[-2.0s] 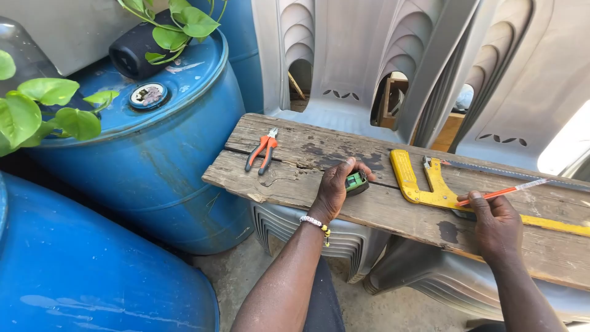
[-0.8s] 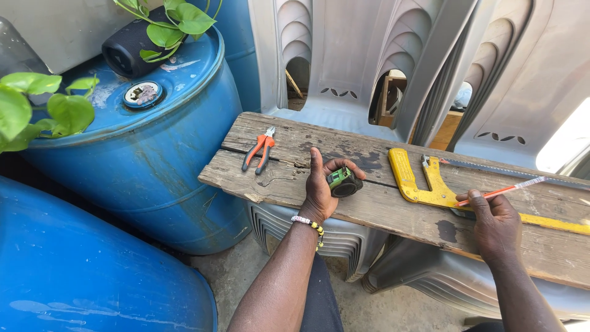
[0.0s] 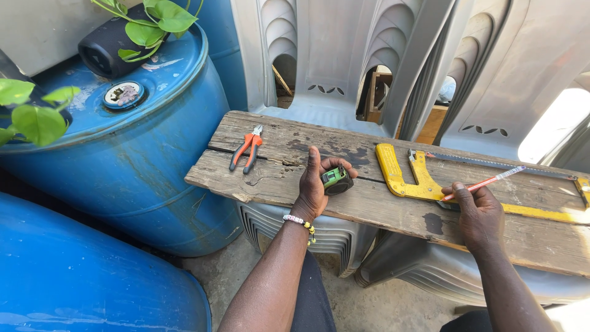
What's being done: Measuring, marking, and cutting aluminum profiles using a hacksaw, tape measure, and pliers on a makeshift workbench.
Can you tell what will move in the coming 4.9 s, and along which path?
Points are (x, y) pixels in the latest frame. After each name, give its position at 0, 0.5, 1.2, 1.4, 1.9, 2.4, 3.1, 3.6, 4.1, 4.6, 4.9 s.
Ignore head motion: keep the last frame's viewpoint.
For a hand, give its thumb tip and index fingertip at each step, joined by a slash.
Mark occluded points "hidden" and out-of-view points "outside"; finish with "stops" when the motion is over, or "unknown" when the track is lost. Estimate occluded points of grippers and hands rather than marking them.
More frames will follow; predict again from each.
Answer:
green and black tape measure: (336, 180) (357, 184) (341, 169) (329, 156) (316, 157) stops
orange pencil: (484, 183) (479, 183) (411, 196) (394, 192) (384, 207) (387, 209) (378, 172) (355, 162) (354, 166) (368, 176) (368, 176)
left hand: (312, 148)/(347, 167) (379, 191)/(365, 176) (345, 182)/(350, 149) (337, 171)/(330, 141) (328, 177)/(309, 157) (309, 171)/(292, 144) (268, 148)/(261, 133) (286, 163)/(273, 151) (317, 169)/(314, 150) (292, 170)/(297, 164) (186, 172)/(198, 159)
right hand: (459, 183)/(447, 190) (451, 184)/(447, 183) (386, 184)/(379, 178) (378, 182)/(367, 175) (365, 200)/(363, 194) (369, 202)/(366, 194) (362, 188)/(383, 210) (354, 175)/(360, 180) (358, 184)/(358, 177) (309, 175)/(314, 152) (266, 177)/(271, 158)

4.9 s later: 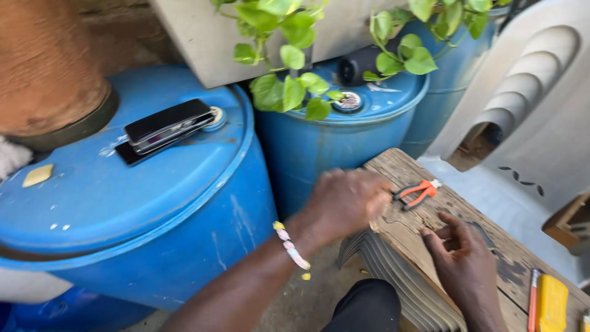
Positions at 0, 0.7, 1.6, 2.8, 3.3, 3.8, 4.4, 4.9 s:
smartphone in flip case: (170, 124) (188, 114) (310, 254) (309, 251) (186, 122) hidden hidden hidden
left hand: (381, 194)/(390, 188) (203, 134)/(181, 103) (282, 236)/(298, 215) (326, 269)/(293, 221) (202, 154)/(182, 105) (220, 135)/(206, 106) (492, 270)/(502, 258) (500, 267)/(504, 252)
right hand: (425, 230)/(436, 216) (331, 211)/(336, 192) (367, 257)/(341, 245) (327, 282)/(324, 252) unknown

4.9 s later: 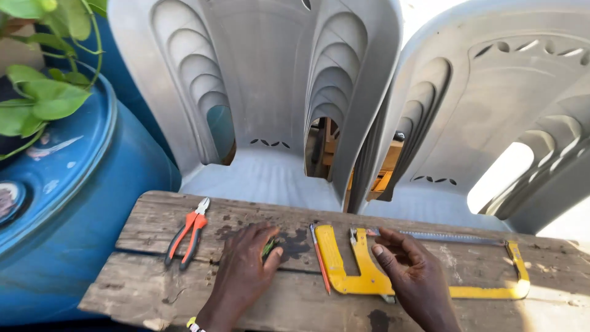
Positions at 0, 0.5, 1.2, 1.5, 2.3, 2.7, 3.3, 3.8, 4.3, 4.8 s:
long aluminum profile: hidden outside outside outside outside outside outside outside outside (540, 156)
left hand: (281, 252)/(279, 232) (266, 149)/(268, 135) outside outside outside outside outside outside outside outside

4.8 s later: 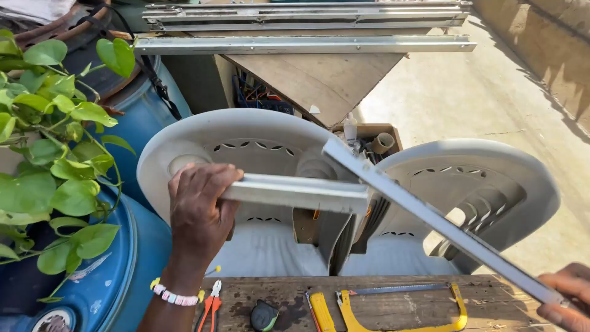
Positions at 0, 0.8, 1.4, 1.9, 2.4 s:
short aluminum profile: (286, 192) outside outside outside outside
long aluminum profile: (461, 238) (366, 299) (367, 306) outside outside
left hand: (235, 188)/(242, 175) outside outside outside outside
right hand: (536, 311)/(522, 313) (365, 321)/(366, 307) (365, 324)/(374, 291) outside outside

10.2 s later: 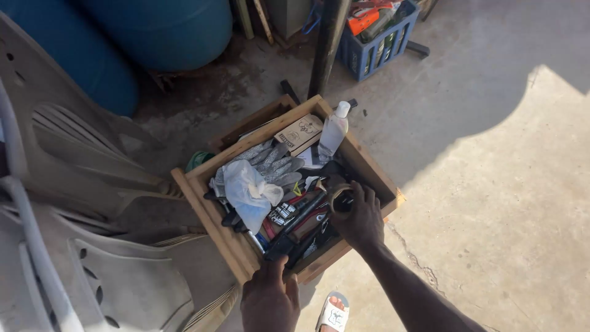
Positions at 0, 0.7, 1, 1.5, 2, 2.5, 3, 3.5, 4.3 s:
brown packing tape roll: (342, 200) (305, 232) (305, 232) (305, 232) (305, 232) (305, 232) (305, 232) (301, 231) (301, 210)
left hand: (269, 291)/(260, 270) (280, 280)/(273, 259) (293, 300)/(289, 274) (300, 313)/(304, 293) (311, 301)/(317, 279) (309, 306)/(315, 287) (306, 302)/(304, 279) (309, 302)/(303, 273) (302, 306)/(301, 284)
right hand: (302, 226)/(327, 185) (333, 204)/(330, 196) (353, 184)/(355, 201) (350, 180)/(350, 186) (331, 213)/(350, 179) (328, 175)/(332, 169) (315, 172)/(316, 163) (292, 226)/(311, 205) (301, 246)/(299, 242)

